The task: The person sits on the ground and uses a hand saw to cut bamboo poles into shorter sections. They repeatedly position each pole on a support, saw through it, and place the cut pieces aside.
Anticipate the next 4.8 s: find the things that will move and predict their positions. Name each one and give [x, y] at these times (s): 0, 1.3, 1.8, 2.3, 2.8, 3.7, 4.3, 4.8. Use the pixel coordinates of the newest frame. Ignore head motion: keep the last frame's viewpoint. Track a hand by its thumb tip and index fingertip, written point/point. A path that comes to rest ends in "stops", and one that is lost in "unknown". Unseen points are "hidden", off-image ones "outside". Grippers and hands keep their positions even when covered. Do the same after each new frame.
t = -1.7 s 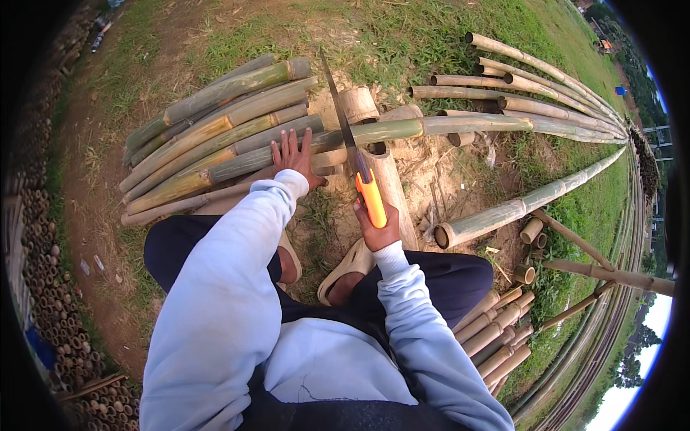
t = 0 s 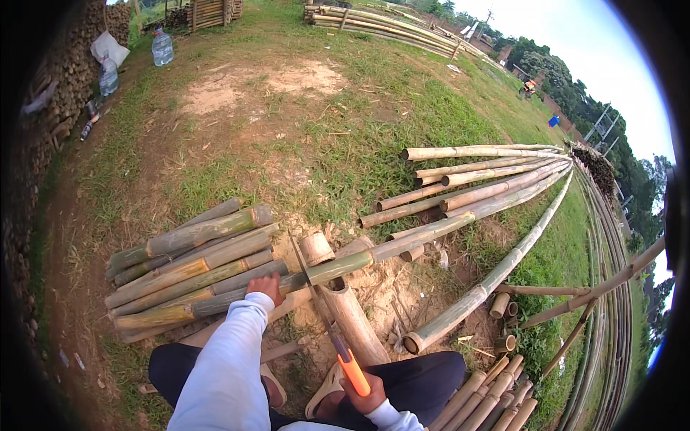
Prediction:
hand saw with orange handle: [329, 329] [327, 327] [318, 296] [329, 324] [328, 323] [344, 354] stops
long green bamboo pole: [404, 242] [418, 232] [398, 243] stops
left hand: [280, 296]/[271, 280] [278, 294]/[268, 276] [279, 274]/[270, 276] stops
right hand: [340, 380]/[344, 375] [339, 377]/[342, 369] [322, 339]/[326, 339] [341, 370]/[345, 370] [341, 368]/[344, 363] [361, 404]/[362, 395] stops

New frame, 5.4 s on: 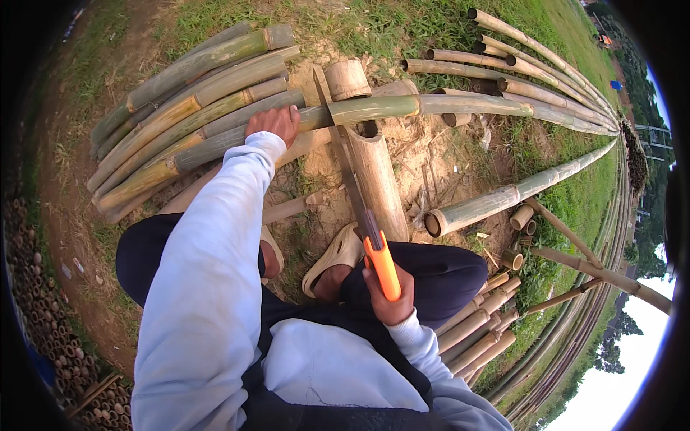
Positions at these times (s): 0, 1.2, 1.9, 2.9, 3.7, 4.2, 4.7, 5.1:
hand saw with orange handle: [357, 199] [347, 140] [362, 222] [351, 194] [343, 148] [349, 165] [353, 192] [377, 196]
long green bamboo pole: [453, 105] [463, 108] [455, 104] [454, 104] [453, 100] [454, 102] [467, 105] [467, 105]
short grey-green and yellow bamboo section: hidden hidden hidden hidden hidden hidden [205, 170] [168, 166]
left hand: [295, 109]/[285, 120] [298, 108]/[287, 121] [295, 109]/[284, 123] [295, 110]/[285, 126] [294, 116]/[286, 130] [297, 122]/[288, 137] [278, 112]/[271, 125] [269, 99]/[262, 116]
right hand: [365, 267]/[368, 258] [350, 217]/[355, 221] [369, 296]/[373, 282] [357, 266]/[363, 254] [351, 218]/[357, 213] [357, 239]/[364, 236] [361, 263]/[367, 259] [387, 289]/[392, 279]

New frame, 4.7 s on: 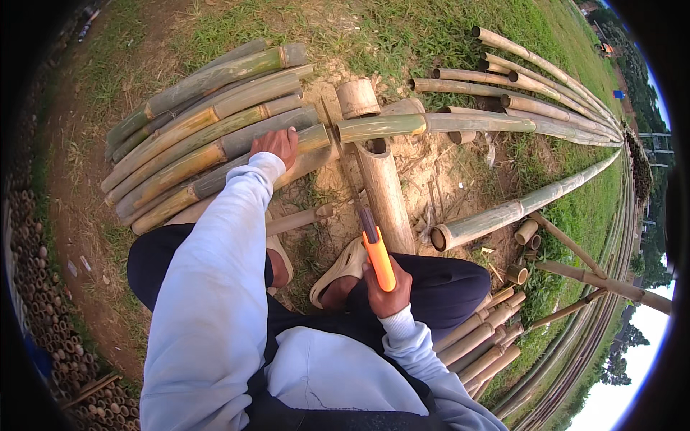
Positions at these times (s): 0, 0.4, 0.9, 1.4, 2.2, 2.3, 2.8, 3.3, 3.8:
hand saw with orange handle: [360, 205] [382, 208] [445, 204] [506, 232] [513, 219] [515, 221] [485, 192] [466, 176] [463, 163]
long green bamboo pole: [464, 122] [464, 122] [464, 122] [465, 120] [465, 127] [455, 125] [374, 143] [332, 143] [370, 135]
short grey-green and yellow bamboo section: [221, 179] [186, 173] [210, 141] [238, 167] [238, 167] [238, 167] [238, 167] [238, 167] [194, 180]
left hand: [289, 127]/[281, 140] [281, 115]/[273, 131] [322, 96]/[325, 86] [386, 137]/[386, 115] [373, 147]/[373, 122] [338, 152]/[340, 122] [190, 197]/[187, 176] [136, 192]/[133, 191] [307, 130]/[320, 120]
right hand: [367, 272]/[373, 268] [392, 296]/[397, 287] [434, 288]/[436, 282] [471, 315]/[466, 314] [475, 321]/[469, 317] [475, 320]/[468, 319] [460, 299]/[455, 298] [454, 285]/[449, 285] [453, 291]/[449, 296]

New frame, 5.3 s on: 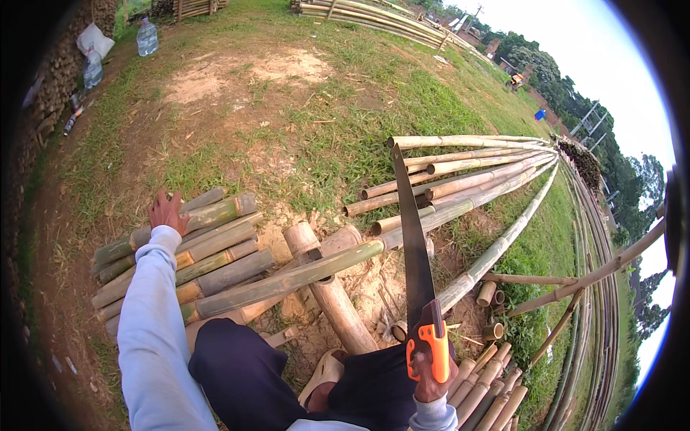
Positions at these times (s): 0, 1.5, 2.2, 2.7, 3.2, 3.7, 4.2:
hand saw with orange handle: [418, 275] [432, 281] [373, 296] [376, 297] [389, 286] [405, 282] [403, 284]
short grey-green and yellow bamboo section: [146, 237] [153, 251] stops
thin pale bamboo measuring stick: hidden hidden [176, 382] [186, 377] [188, 357] [188, 293] [201, 294]
left hand: [182, 216]/[179, 198] [235, 197]/[246, 186] [222, 364]/[220, 360] [234, 359]/[230, 352] [214, 342]/[206, 327] [241, 291]/[228, 262] [268, 286]/[255, 264]
right hand: [422, 353]/[423, 348] [429, 361]/[428, 360] [400, 371]/[398, 370] [405, 374]/[404, 371] [418, 368]/[416, 369] [429, 360]/[426, 361] [427, 352]/[424, 354]

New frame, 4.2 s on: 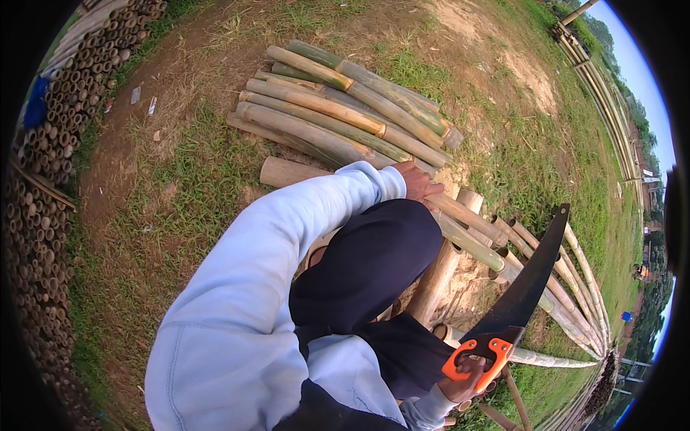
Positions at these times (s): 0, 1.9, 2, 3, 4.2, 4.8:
hand saw with orange handle: [517, 302] [534, 342] [533, 344] [522, 330] [436, 248] [449, 258]
long green bamboo pole: [458, 236] [458, 236] [458, 236] [466, 246] [462, 235] [476, 241]
thin pale bamboo measuring stick: [377, 162] [403, 180] [406, 180] [388, 181] [345, 152] [368, 156]
left hand: [433, 209]/[433, 184] [448, 218]/[446, 199] [446, 219]/[445, 199] [422, 224]/[427, 208] [384, 199]/[389, 177] [403, 203]/[405, 185]
right hand: [481, 360]/[475, 359] [486, 388]/[480, 393] [486, 389]/[481, 393] [478, 379]/[480, 375] [406, 295]/[410, 291] [420, 298]/[422, 300]

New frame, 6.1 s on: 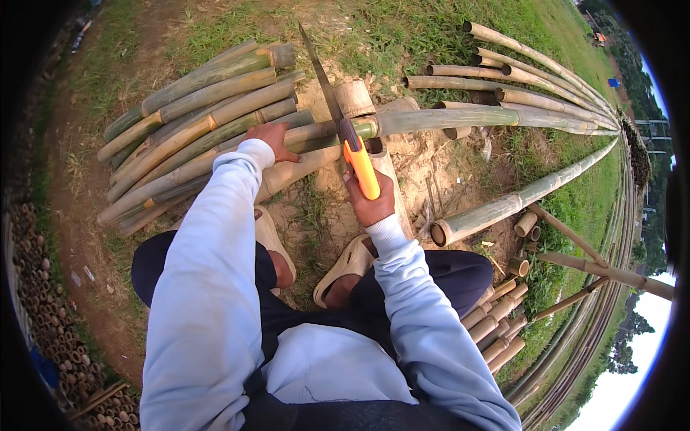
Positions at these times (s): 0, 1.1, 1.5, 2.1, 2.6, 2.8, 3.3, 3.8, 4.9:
hand saw with orange handle: [343, 124] [369, 225] [362, 196] [347, 131] [349, 136] [357, 196] [355, 171] [352, 154] [358, 180]
thin pale bamboo measuring stick: [207, 162] [215, 160] [211, 157] [206, 199] [276, 209] stops
left hand: [301, 155]/[284, 133] [308, 133]/[279, 148] [307, 130]/[278, 148] [293, 142]/[279, 121] [302, 157]/[289, 134] stops
right hand: [346, 177]/[351, 182] [372, 286]/[374, 272] [364, 259]/[367, 256] [349, 188]/[353, 189] [350, 197]/[354, 199] [360, 261]/[364, 258] [359, 237]/[362, 233] [356, 223]/[359, 222] [363, 249]/[368, 247]

